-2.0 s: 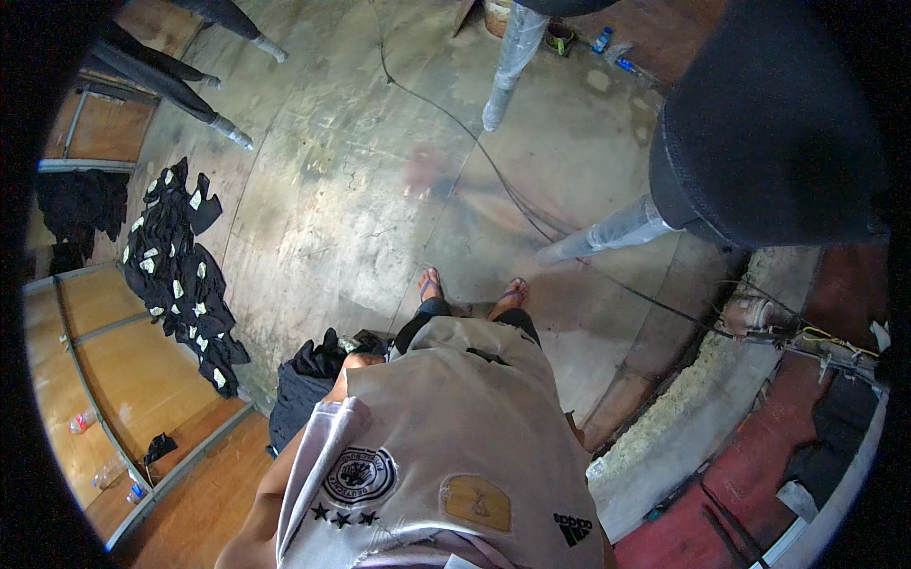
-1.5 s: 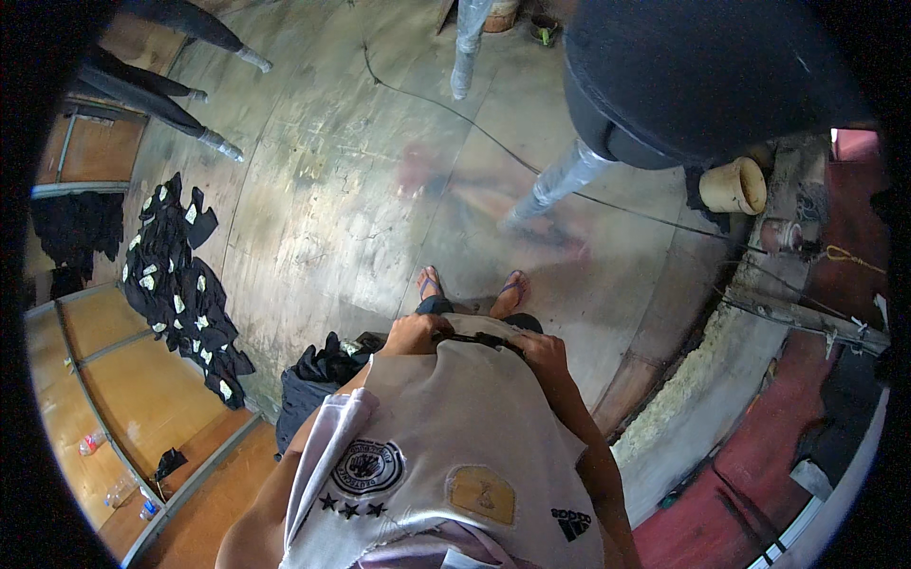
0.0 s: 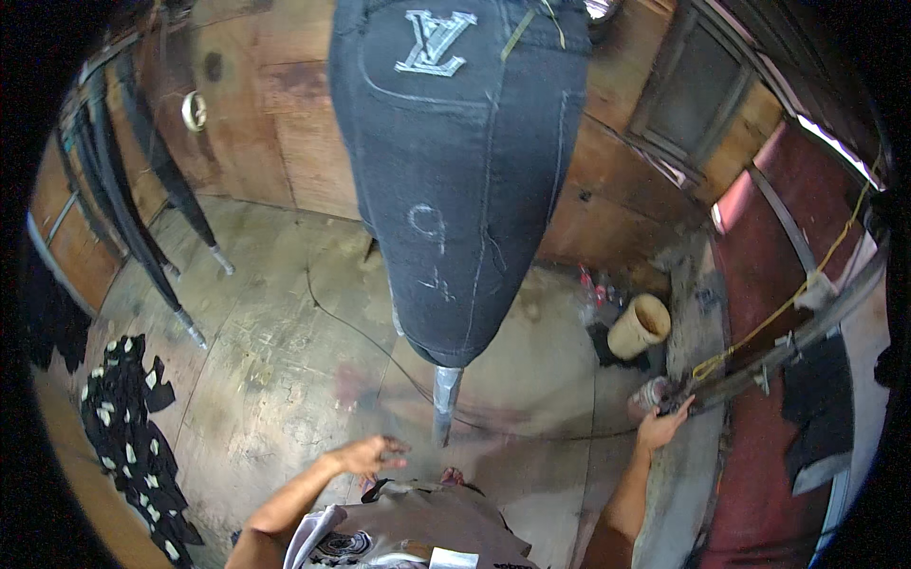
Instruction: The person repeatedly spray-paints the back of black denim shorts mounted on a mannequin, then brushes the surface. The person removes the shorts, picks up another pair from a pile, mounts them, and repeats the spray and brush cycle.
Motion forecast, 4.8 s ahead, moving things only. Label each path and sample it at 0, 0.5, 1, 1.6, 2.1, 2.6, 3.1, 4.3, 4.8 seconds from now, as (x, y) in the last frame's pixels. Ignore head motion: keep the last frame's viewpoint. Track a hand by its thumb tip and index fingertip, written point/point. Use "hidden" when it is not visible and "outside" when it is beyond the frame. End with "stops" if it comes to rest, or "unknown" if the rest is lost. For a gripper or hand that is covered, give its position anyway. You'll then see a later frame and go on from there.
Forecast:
metal spray gun with paint cup: (655, 397) (640, 375) (611, 390) (639, 471) (507, 458) (540, 363) (613, 366) (439, 404) (445, 462)
black denim shorts with patterned pocket: (453, 171) (435, 134) (454, 126) (453, 120) (375, 117) (383, 115) (431, 112) hidden (412, 109)
inflatable mannequin legs: (447, 384) outside outside outside outside outside outside hidden outside
left hand: (404, 463)/(412, 448) (384, 20)/outside (462, 33)/(383, 20) (568, 40)/(479, 25) unknown
right hand: (658, 410)/(696, 395) (648, 381)/(677, 363) (645, 377)/(638, 372) (683, 468)/(674, 454) (544, 432)/(542, 421) (575, 369)/(564, 338) (648, 389)/(623, 363) (438, 464)/(452, 398) (456, 438)/(463, 430)

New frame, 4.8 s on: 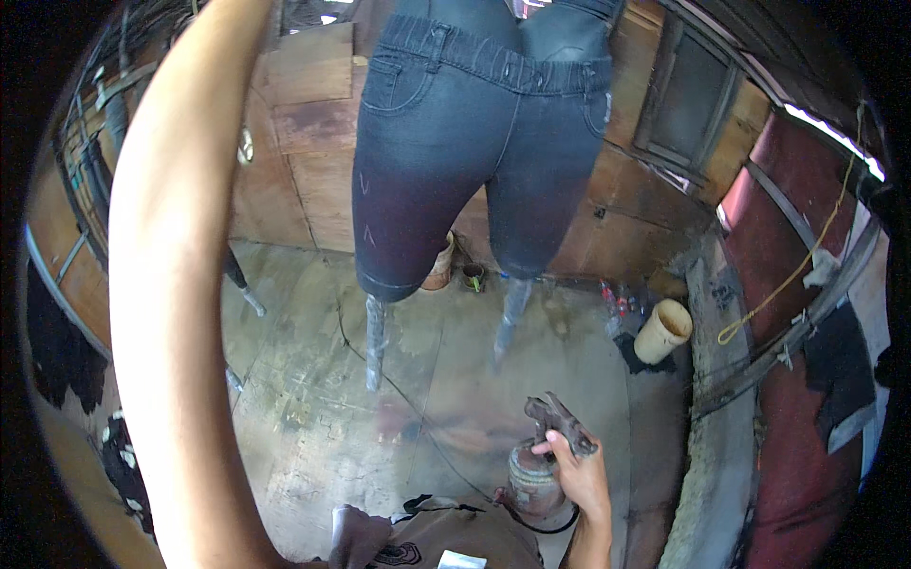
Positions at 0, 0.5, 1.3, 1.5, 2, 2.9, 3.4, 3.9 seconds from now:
metal spray gun with paint cup: (545, 455) (584, 442) (625, 363) (635, 348) (579, 347) (574, 359) (544, 385) (602, 329)
black denim shorts with patterned pocket: (477, 149) (517, 213) (487, 148) (478, 145) (466, 147) (481, 159) (479, 166) (482, 146)
inflatable mannequin legs: (512, 28) (559, 70) (434, 335) (425, 314) (412, 324) (425, 346) (425, 359) (513, 2)
left hand: outside (582, 17)/outside outside outside outside outside (501, 4)/outside (463, 0)/outside
right hand: (549, 434)/(549, 428) (589, 418)/(589, 418) (628, 358)/(630, 331) (646, 350)/(647, 319) (579, 342)/(588, 320) (584, 370)/(586, 328) (541, 405)/(555, 349) (635, 339)/(625, 308)

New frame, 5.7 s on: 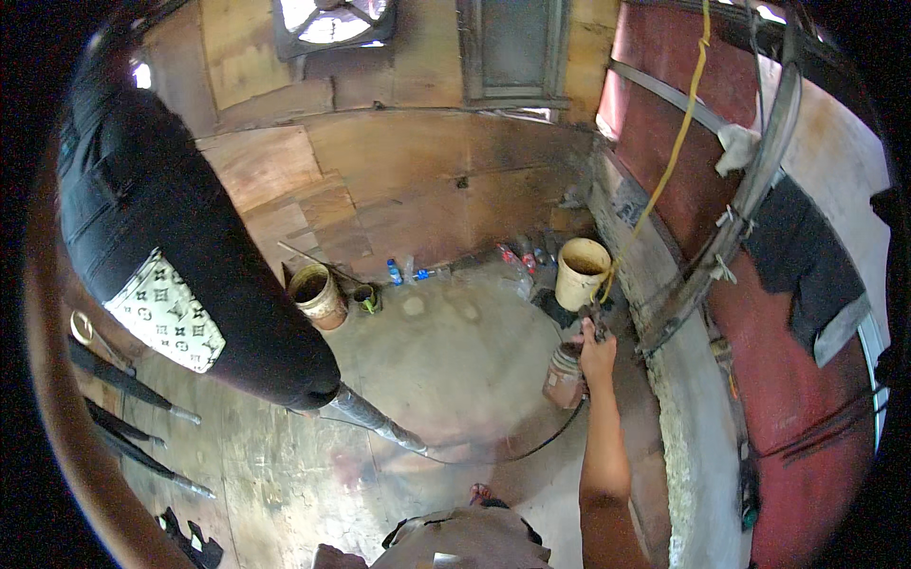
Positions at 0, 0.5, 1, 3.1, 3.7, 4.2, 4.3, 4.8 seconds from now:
metal spray gun with paint cup: (574, 363) (583, 331) hidden (226, 540) stops
black denim shorts with patterned pocket: hidden (131, 306) (99, 352) (221, 223) (212, 234) (226, 219) (230, 215) (241, 221)
right hand: (586, 318)/(589, 323) (577, 358)/(613, 342) (217, 382)/(227, 288) unknown

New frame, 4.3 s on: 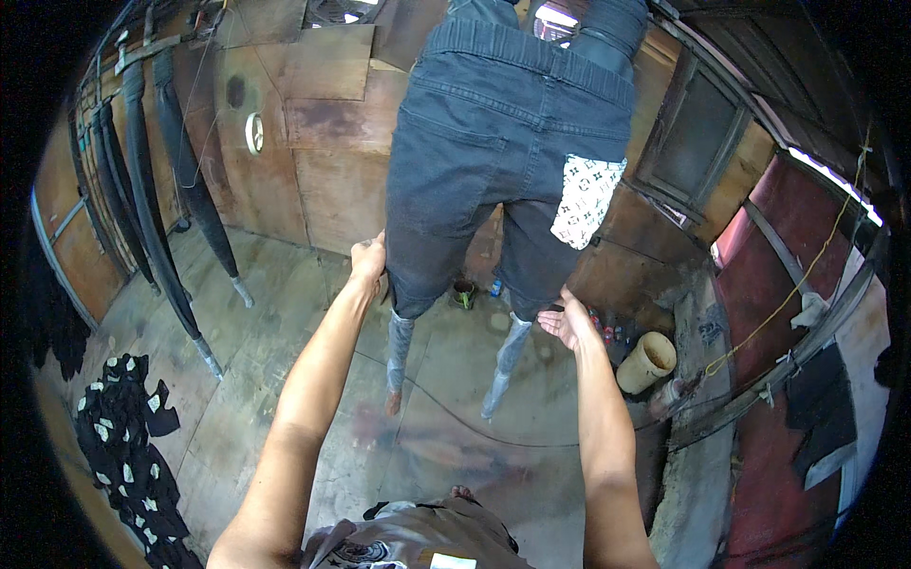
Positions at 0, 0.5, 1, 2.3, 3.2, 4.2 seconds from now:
black denim shorts with patterned pocket: (505, 164) (509, 174) (508, 175) (431, 527) (464, 519) outside
left hand: (385, 226)/(391, 245) (396, 235)/(393, 258) (400, 259)/(400, 279) (398, 568)/outside (456, 546)/(459, 550) outside
right hand: (562, 283)/(551, 302) (575, 275)/(574, 285) (557, 304)/(553, 296) (447, 536)/(456, 532) (491, 480)/(502, 482) (420, 526)/(419, 525)

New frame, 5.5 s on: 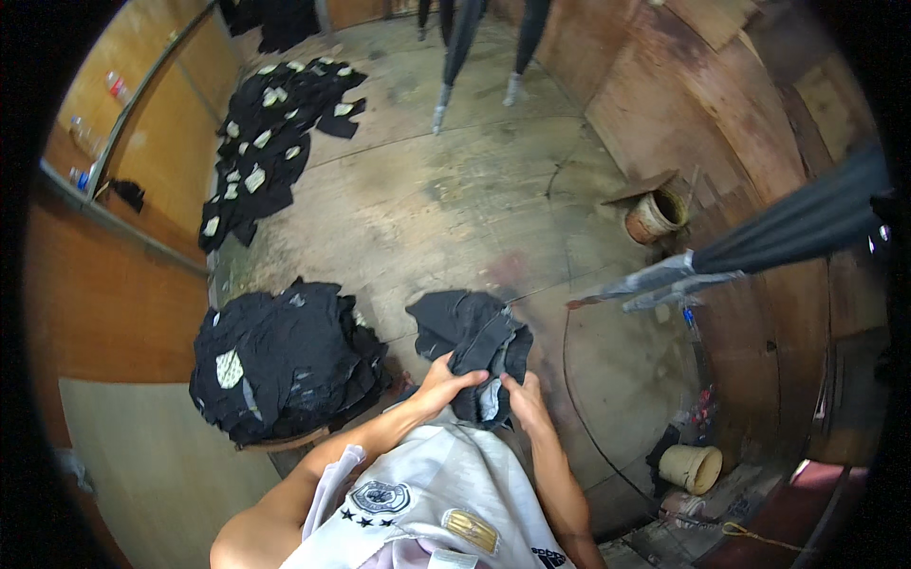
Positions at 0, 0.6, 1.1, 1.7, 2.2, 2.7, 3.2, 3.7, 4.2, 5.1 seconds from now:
black denim shorts with patterned pocket: (473, 346) (541, 382) (630, 352) (607, 316) (663, 323) (583, 353) (488, 397) (561, 373) (607, 298) (859, 201)
left hand: (486, 374)/(480, 356) (555, 378)/(549, 372) (630, 321)/(622, 313) (651, 261)/(638, 251) (667, 263)/(653, 259) (564, 323)/(554, 320) (525, 338)/(520, 338) (545, 325)/(537, 329) (596, 216)/(590, 224) (831, 80)/(834, 87)
right hand: (500, 372)/(499, 372) (604, 383)/(611, 370) (684, 367)/(692, 360) (678, 350)/(680, 349) (717, 349)/(720, 346) (640, 360)/(651, 351) (550, 391)/(547, 396) (591, 379)/(590, 379) (659, 304)/(660, 306) unknown

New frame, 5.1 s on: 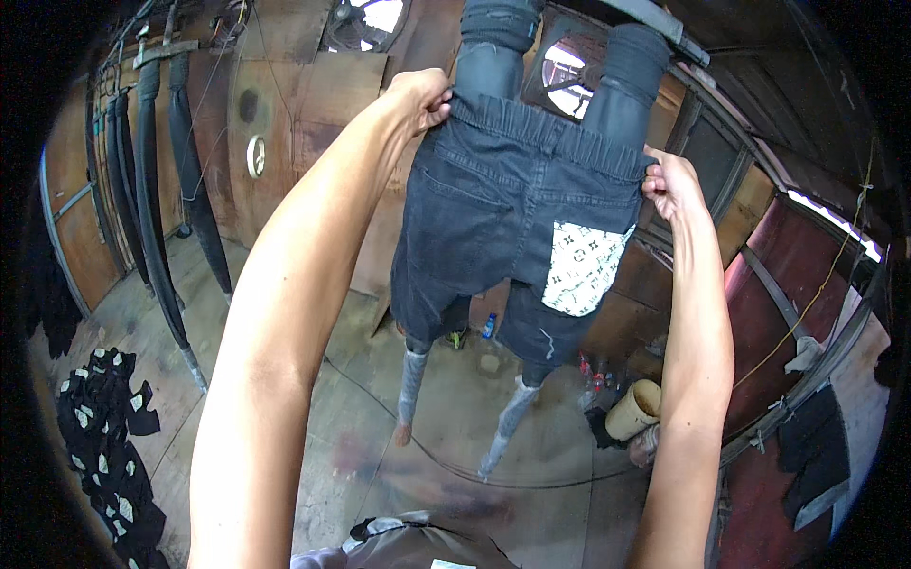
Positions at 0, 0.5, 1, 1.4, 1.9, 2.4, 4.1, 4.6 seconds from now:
black denim shorts with patterned pocket: (512, 228) (498, 228) (505, 214) (498, 223) (498, 234) (505, 218) (516, 197) (505, 195)
left hand: (442, 87)/(447, 93) (460, 105)/(431, 100) (372, 262)/(386, 288) (375, 286)/(387, 301) (385, 302)/(386, 323) outside unknown
right hand: (647, 151)/(635, 148) (568, 118)/(578, 116) (547, 337)/(533, 344) (545, 338)/(541, 342) (705, 2)/(678, 18) (507, 100)/(540, 114) (542, 57)/(546, 85) (555, 63)/(566, 92)

